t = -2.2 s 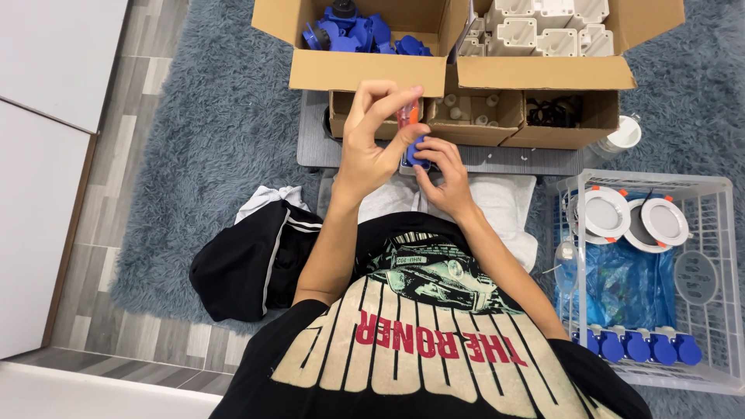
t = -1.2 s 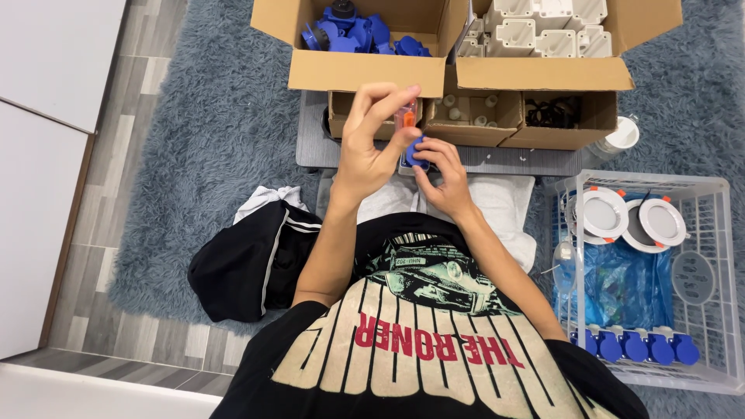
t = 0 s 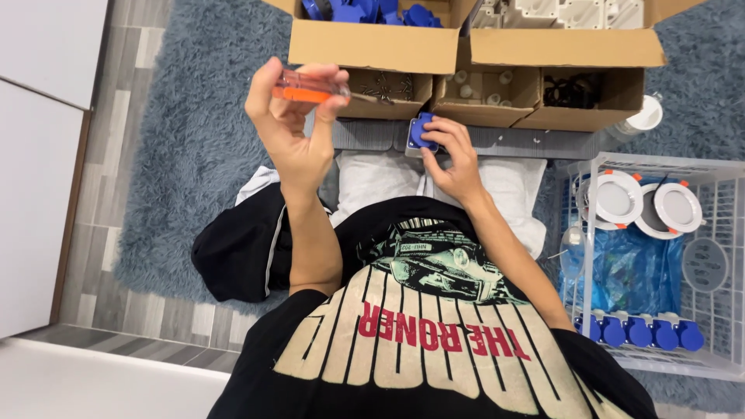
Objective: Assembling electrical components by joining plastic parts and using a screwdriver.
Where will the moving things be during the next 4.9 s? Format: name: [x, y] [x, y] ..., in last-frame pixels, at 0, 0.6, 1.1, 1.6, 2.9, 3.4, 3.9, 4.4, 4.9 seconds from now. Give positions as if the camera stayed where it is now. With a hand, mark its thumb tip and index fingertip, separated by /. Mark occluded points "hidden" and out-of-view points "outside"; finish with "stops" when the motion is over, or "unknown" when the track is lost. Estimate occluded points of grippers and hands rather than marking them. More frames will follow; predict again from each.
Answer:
orange-handled screwdriver: [324, 91] [337, 75] [339, 71] [331, 84] [357, 123] [363, 123] [371, 122] [334, 120] [330, 116]
left hand: [344, 97]/[280, 65] [355, 76]/[316, 57] [358, 75]/[321, 52] [349, 82]/[295, 58] [372, 129]/[290, 88] [380, 129]/[299, 86] [389, 131]/[312, 82] [344, 124]/[260, 81] [351, 121]/[279, 71]
right hand: [424, 151]/[423, 138] [422, 151]/[424, 138] [421, 152]/[422, 139] [420, 150]/[420, 138] [455, 142]/[451, 131] [466, 138]/[465, 137] [460, 143]/[463, 142] [434, 142]/[434, 125] [424, 154]/[421, 127]

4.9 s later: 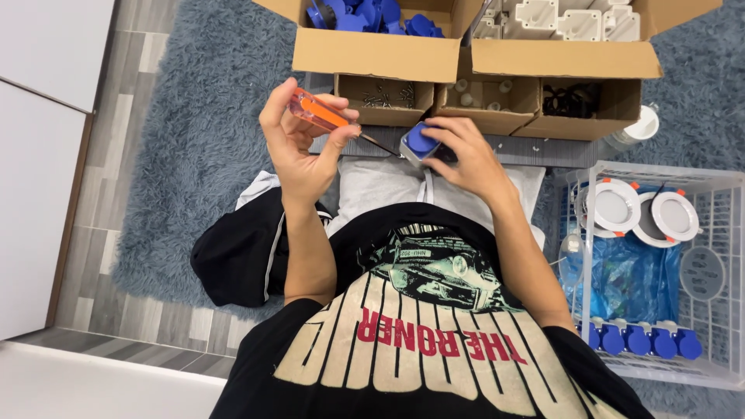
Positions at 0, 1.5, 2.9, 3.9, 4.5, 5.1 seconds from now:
orange-handled screwdriver: [335, 121] [411, 103] [412, 104] [421, 111] [423, 117] [418, 111]
left hand: [355, 126]/[286, 77] [432, 113]/[418, 60] [433, 109]/[427, 73] [419, 102]/[436, 72] [426, 107]/[447, 78] [416, 101]/[436, 72]

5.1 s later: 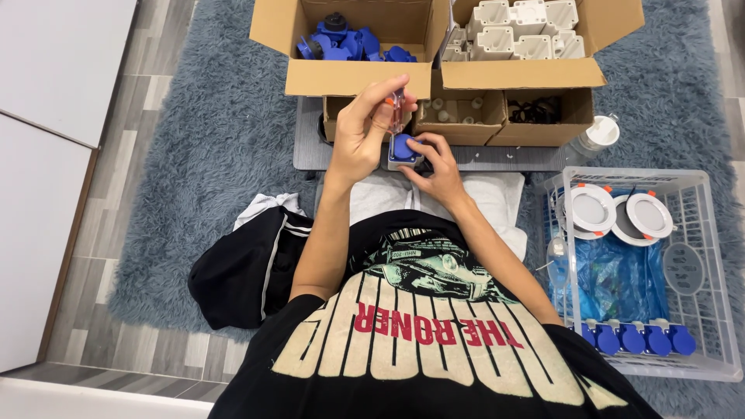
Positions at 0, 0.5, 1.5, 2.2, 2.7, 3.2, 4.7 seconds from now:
left hand: [392, 106]/[407, 81] [398, 106]/[407, 79] [398, 104]/[403, 76] [391, 101]/[400, 74] [399, 104]/[404, 75] [409, 108]/[402, 75] [409, 113]/[404, 73]

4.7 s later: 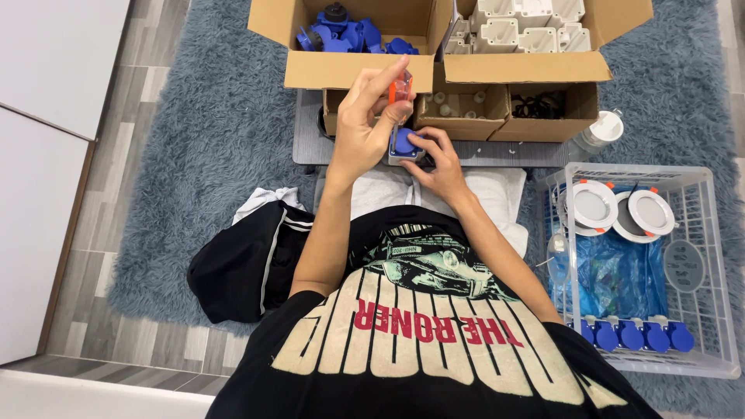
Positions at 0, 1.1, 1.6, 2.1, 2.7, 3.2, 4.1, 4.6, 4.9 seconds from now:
orange-handled screwdriver: [398, 102] [404, 122] [434, 232] [422, 230] stops
white socket box with blue cap: [405, 147] [405, 150] [415, 153] [432, 174] [432, 179] [435, 180] [438, 201] [431, 188] [435, 188]
left hand: [411, 105]/[406, 63] [401, 120]/[409, 93] [432, 236]/[450, 236] [429, 283]/[442, 291] [458, 333]/[472, 343] [437, 311]/[445, 315] [409, 181]/[432, 175] [426, 197]/[424, 159] [431, 212]/[425, 161]
right hand: [403, 163]/[408, 137] [403, 164]/[410, 139] [412, 167]/[420, 143] [432, 188]/[443, 162] [435, 196]/[445, 167] [439, 199]/[451, 168] [438, 221]/[457, 174] [436, 218]/[449, 157] [441, 200]/[446, 161]

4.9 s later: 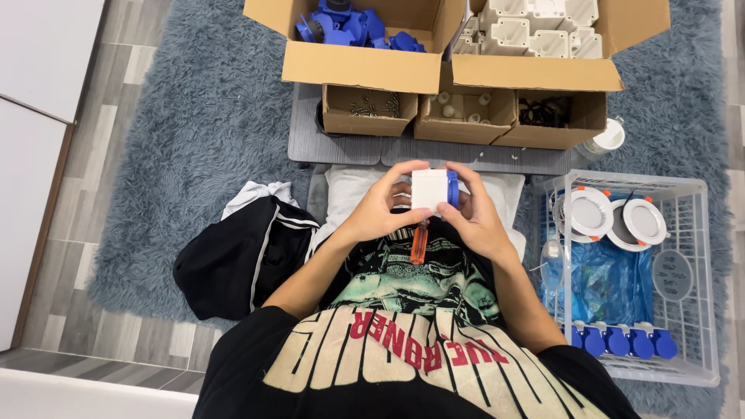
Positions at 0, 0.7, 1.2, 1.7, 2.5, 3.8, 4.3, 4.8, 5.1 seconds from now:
left hand: [430, 216]/[426, 162] [412, 193]/[430, 176] [429, 225]/[429, 174] [419, 205]/[422, 167] [433, 223]/[438, 195] [429, 220]/[429, 172] [427, 218]/[429, 171] [424, 215]/[429, 177] [429, 225]/[433, 186]
right hand: [440, 204]/[447, 163] [433, 218]/[443, 193] [455, 197]/[445, 168] [432, 216]/[445, 183] [451, 199]/[449, 167] [459, 202]/[454, 161] [428, 223]/[451, 173] [430, 228]/[447, 170] [439, 209]/[446, 171]

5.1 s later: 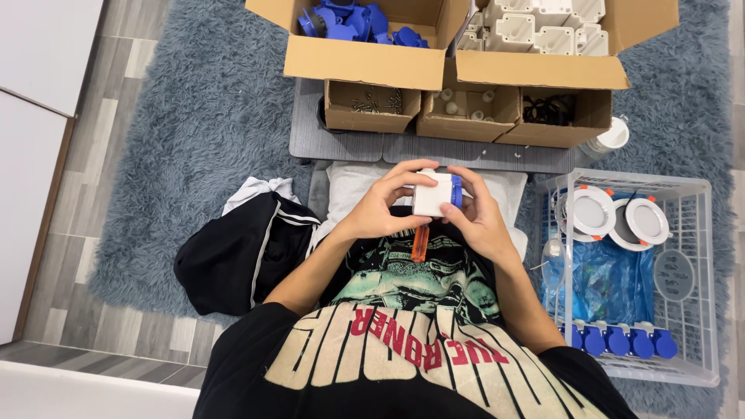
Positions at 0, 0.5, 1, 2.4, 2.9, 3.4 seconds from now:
white socket box with blue cap: [436, 194] [439, 194] [433, 195] [446, 202] [471, 204] [469, 202]
left hand: [432, 222]/[437, 182] [425, 206]/[432, 168] [423, 202]/[429, 169] [438, 220]/[440, 180] [457, 225]/[467, 197] [449, 216]/[465, 177]
right hand: [442, 205]/[450, 167] [434, 216]/[452, 173] [429, 222]/[449, 173] [463, 217]/[451, 179] [472, 216]/[482, 180] [469, 221]/[485, 184]

